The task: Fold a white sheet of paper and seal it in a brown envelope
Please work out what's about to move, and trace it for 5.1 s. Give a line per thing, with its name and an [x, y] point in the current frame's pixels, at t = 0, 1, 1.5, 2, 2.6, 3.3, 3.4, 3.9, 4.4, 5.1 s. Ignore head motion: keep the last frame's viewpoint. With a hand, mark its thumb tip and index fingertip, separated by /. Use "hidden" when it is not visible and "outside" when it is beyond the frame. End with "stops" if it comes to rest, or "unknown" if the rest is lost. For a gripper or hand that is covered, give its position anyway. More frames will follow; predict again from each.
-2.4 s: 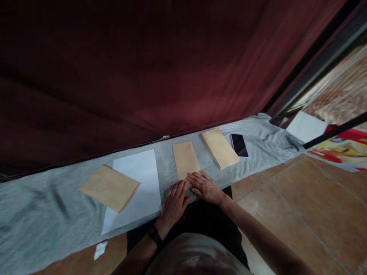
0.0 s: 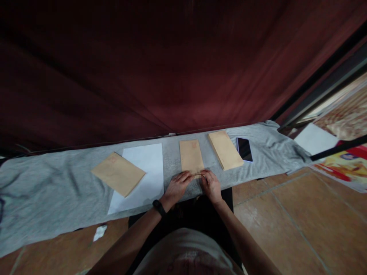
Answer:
left hand: [186, 183]/[194, 178] [188, 190]/[189, 178] [201, 193]/[200, 178] [198, 193]/[197, 178] [197, 194]/[194, 178] [192, 195]/[187, 178] [192, 195]/[187, 178] [193, 196]/[188, 179] [192, 194]/[188, 179] [200, 164]/[201, 155]
right hand: [202, 177]/[199, 174] [202, 186]/[200, 176] [204, 186]/[201, 176] [197, 188]/[195, 177] [199, 187]/[197, 177] [205, 185]/[204, 175] [202, 186]/[202, 174] [201, 186]/[200, 177] [196, 188]/[194, 177] [201, 185]/[198, 174]

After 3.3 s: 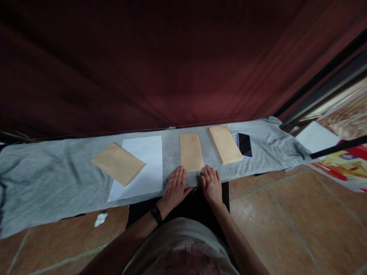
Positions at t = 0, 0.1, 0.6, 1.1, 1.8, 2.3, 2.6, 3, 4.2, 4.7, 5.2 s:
brown envelope: [192, 152] [191, 153] [191, 152] [192, 153] [191, 152] [191, 152] [191, 152] [191, 152] [226, 136] [226, 143] [226, 142]
left hand: [191, 187]/[186, 171] [190, 187]/[186, 171] [191, 188]/[187, 172] [190, 186]/[187, 172] [199, 157]/[201, 148] [198, 149]/[201, 141] [197, 159]/[202, 151] [186, 174]/[191, 164] [204, 167]/[201, 164] [204, 169]/[202, 169] [212, 164]/[211, 163]
right hand: [203, 178]/[203, 168] [201, 178]/[200, 168] [200, 179]/[198, 170] [195, 180]/[193, 170] [199, 178]/[197, 167] [199, 177]/[197, 166] [199, 177]/[197, 167] [198, 177]/[196, 167] [230, 153]/[225, 160] [226, 154]/[222, 160] [229, 154]/[224, 161]

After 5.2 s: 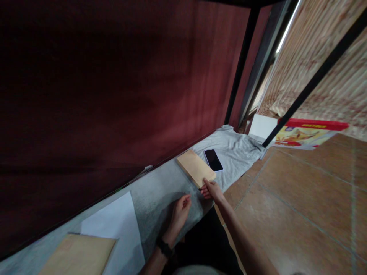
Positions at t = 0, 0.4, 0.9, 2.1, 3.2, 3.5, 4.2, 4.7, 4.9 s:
white sheet of paper: [112, 241] [112, 241] [112, 241] [117, 239] [155, 211] stops
left hand: [190, 200]/[191, 197] [191, 201]/[193, 196] [182, 215]/[185, 206] [147, 261]/[153, 246] [156, 232]/[156, 216] [163, 215]/[161, 201] [167, 198]/[163, 187] [147, 197]/[140, 190] [147, 198]/[141, 190]
right hand: [203, 178]/[202, 188] [204, 180]/[202, 189] [203, 185]/[202, 194] [154, 221]/[153, 226] [170, 206]/[167, 198] [157, 213]/[156, 202] [172, 207]/[172, 193] [171, 204]/[172, 191] [155, 200]/[155, 189]

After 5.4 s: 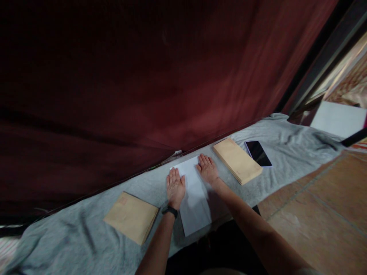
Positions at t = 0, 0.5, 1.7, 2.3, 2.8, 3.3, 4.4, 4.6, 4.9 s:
white sheet of paper: [196, 192] [196, 192] [196, 192] [197, 192] [195, 204] [194, 202] [190, 187] stops
left hand: [183, 177]/[176, 169] [183, 177]/[177, 169] [191, 231]/[187, 212] [191, 232]/[196, 217] [186, 242]/[191, 236] [181, 235]/[186, 230] [174, 197]/[173, 202] [173, 192]/[172, 196] [172, 189]/[171, 192]
right hand: [197, 166]/[199, 157] [194, 204]/[193, 189] [215, 209]/[213, 193] [219, 220]/[213, 203] [229, 219]/[219, 217] [221, 217]/[218, 216] [207, 180]/[210, 178] [204, 175]/[208, 174] [203, 172]/[206, 170]

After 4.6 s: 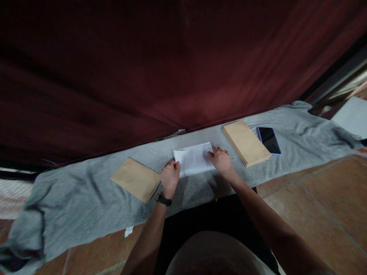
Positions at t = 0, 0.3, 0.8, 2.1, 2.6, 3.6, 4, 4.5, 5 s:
left hand: [177, 163]/[175, 167] [176, 161]/[174, 164] [177, 161]/[175, 162] [194, 164]/[190, 154] [192, 164]/[186, 154] [201, 157]/[195, 148] [185, 166]/[177, 157] [185, 167]/[177, 158] [207, 164]/[197, 151]
right hand: [209, 153]/[213, 153] [208, 150]/[212, 149] [198, 155]/[199, 145] [196, 163]/[196, 153] [201, 157]/[202, 147] [205, 152]/[207, 143] [207, 152]/[209, 143] [214, 157]/[213, 156] [213, 151]/[210, 153]

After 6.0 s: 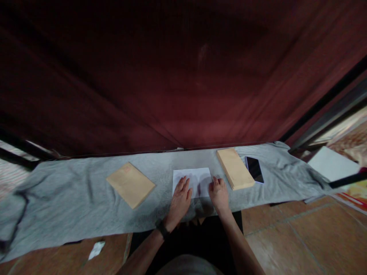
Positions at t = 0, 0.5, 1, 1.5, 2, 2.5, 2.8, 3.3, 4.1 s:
left hand: [191, 190]/[191, 181] [189, 187]/[192, 175] [180, 183]/[177, 173] [196, 183]/[192, 172] [186, 188]/[182, 177] [186, 189]/[182, 177] [180, 190]/[175, 179] [198, 185]/[194, 173] [189, 184]/[188, 174]
right hand: [212, 184]/[212, 177] [188, 179]/[187, 172] [202, 181]/[206, 171] [202, 181]/[205, 172] [195, 185]/[198, 174] [199, 193]/[203, 180] [203, 194]/[209, 181] [203, 194]/[208, 181] [191, 181]/[191, 173]

